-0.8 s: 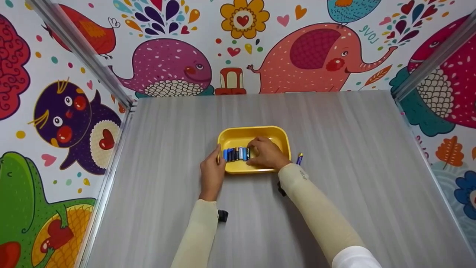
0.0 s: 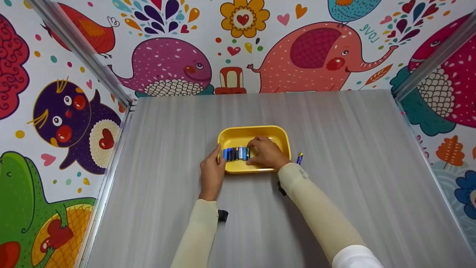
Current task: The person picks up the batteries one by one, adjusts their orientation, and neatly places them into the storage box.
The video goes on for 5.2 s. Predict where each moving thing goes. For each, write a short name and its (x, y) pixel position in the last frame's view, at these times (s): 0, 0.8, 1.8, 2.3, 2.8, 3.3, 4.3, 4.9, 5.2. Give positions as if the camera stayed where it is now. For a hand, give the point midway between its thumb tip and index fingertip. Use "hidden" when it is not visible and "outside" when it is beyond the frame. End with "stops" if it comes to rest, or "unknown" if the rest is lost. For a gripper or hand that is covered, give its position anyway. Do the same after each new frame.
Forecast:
blue battery with yellow tip: (300, 159) (300, 159) (300, 159) (300, 159) (300, 159) (299, 159) (300, 158) (299, 146) (287, 137)
right hand: (246, 159) (246, 157) (293, 130) (305, 147) (300, 159) (300, 164) (299, 164) (296, 151) (286, 142)

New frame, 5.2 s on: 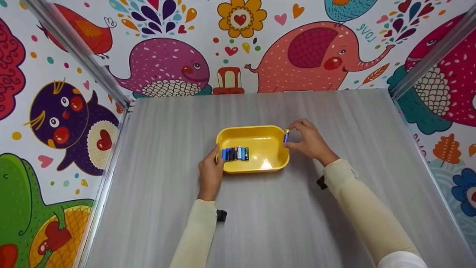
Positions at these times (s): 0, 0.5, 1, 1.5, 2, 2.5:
blue battery with yellow tip: (286, 137) (263, 139) (253, 147) (250, 151) stops
right hand: (285, 142) (262, 143) (252, 151) (248, 155) stops

